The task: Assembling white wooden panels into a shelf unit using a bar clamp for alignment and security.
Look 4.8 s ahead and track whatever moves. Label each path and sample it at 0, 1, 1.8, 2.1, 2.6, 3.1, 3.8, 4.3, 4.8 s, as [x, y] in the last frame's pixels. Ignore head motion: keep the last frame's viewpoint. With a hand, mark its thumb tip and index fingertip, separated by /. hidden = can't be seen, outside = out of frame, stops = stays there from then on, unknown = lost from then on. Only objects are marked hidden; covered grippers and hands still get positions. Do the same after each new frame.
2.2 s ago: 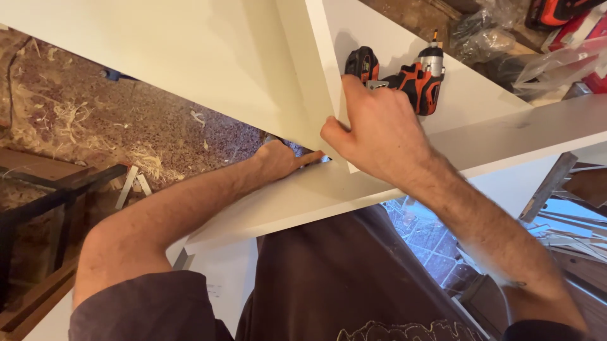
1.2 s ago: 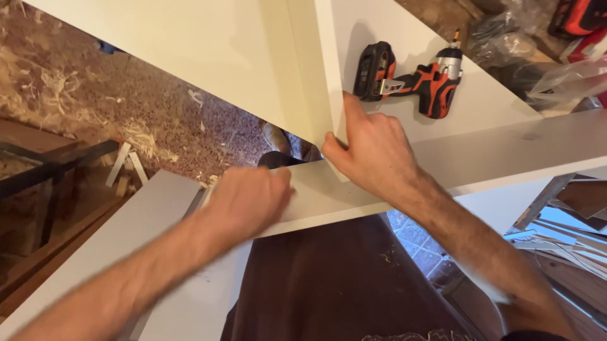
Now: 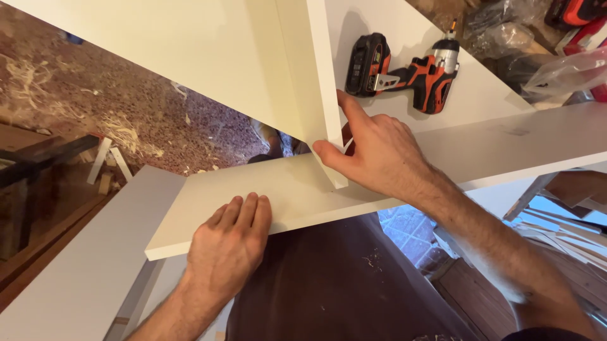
white end panel: [379, 180] [407, 170] [398, 174] [398, 175] [394, 171] [374, 175] [367, 177] [362, 176] [369, 175]
long white divider panel: [311, 71] [287, 9] [281, 40] [283, 56] [285, 61] [274, 68] [269, 66] [273, 80] [270, 80]
left hand: [255, 218]/[262, 200] [258, 220]/[259, 212] [251, 223]/[255, 221] [246, 217]/[254, 220] [255, 219]/[258, 206] [218, 224]/[228, 203] [206, 229]/[213, 200] [196, 210]/[204, 192] [192, 203]/[198, 193]
right hand: [322, 145]/[335, 96] [318, 134]/[318, 76] [281, 123]/[306, 54] [285, 132]/[307, 64] [293, 134]/[296, 77] [279, 133]/[273, 80] [270, 141]/[268, 88] [264, 151]/[278, 120] [255, 153]/[270, 114]

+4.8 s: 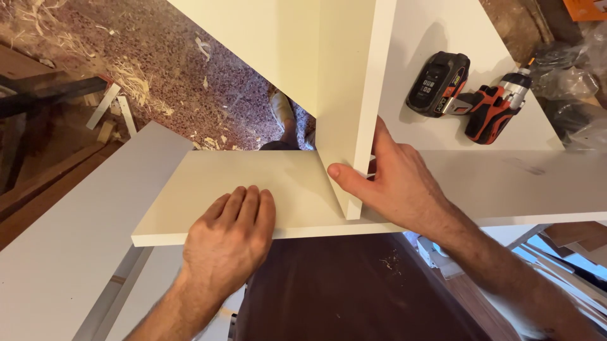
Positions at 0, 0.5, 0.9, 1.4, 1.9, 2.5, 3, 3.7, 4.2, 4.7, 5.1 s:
orange and black impact driver with silver nose: [469, 99] [469, 99] [469, 99] [469, 99] [469, 99] [469, 99] [469, 99] [475, 93] outside outside outside
white end panel: [398, 189] [404, 193] [425, 189] [419, 182] [425, 180] [446, 182] stops
long white divider panel: [351, 85] [353, 87] [341, 60] [334, 43] stops
left hand: [257, 206]/[263, 195] [270, 213]/[274, 191] [278, 221]/[289, 185] [332, 227]/[331, 168] [336, 222]/[361, 170] [391, 243]/[368, 167] [598, 161]/outside [487, 99]/[496, 82] outside unknown
right hand: [337, 169]/[352, 126] [343, 168]/[369, 101] [350, 179]/[387, 106] [346, 183]/[389, 102] [400, 195]/[437, 117] outside/[606, 143] [605, 132]/[603, 135] outside outside outside outside

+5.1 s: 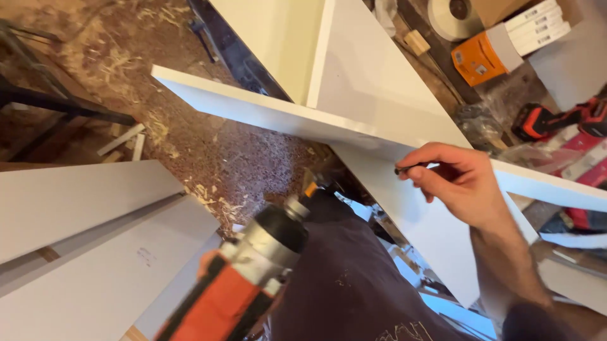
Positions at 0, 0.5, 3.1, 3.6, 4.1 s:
orange and black impact driver with silver nose: [242, 275] [421, 14] hidden outside outside
orange and black cordless drill: [567, 117] [567, 117] hidden outside outside
black screw: [408, 169] [477, 110] hidden outside hidden
left hand: [259, 151]/[296, 120] outside outside outside outside
right hand: [413, 172]/[405, 164] [478, 115]/[468, 112] unknown

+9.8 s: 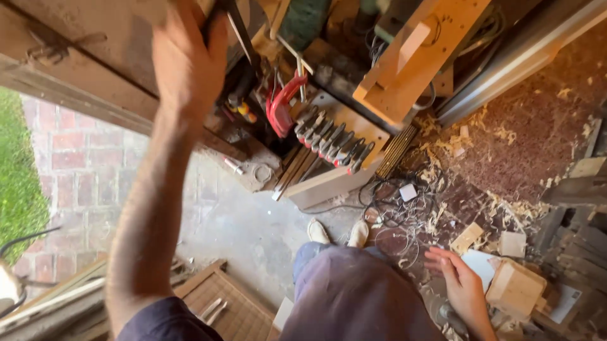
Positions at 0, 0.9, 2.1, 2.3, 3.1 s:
long steel bar clamp: [237, 33] [161, 248] outside outside outside
left hand: [216, 15]/[199, 19] outside outside outside unknown
right hand: [444, 259]/[431, 250] [419, 282]/[412, 256] outside outside outside

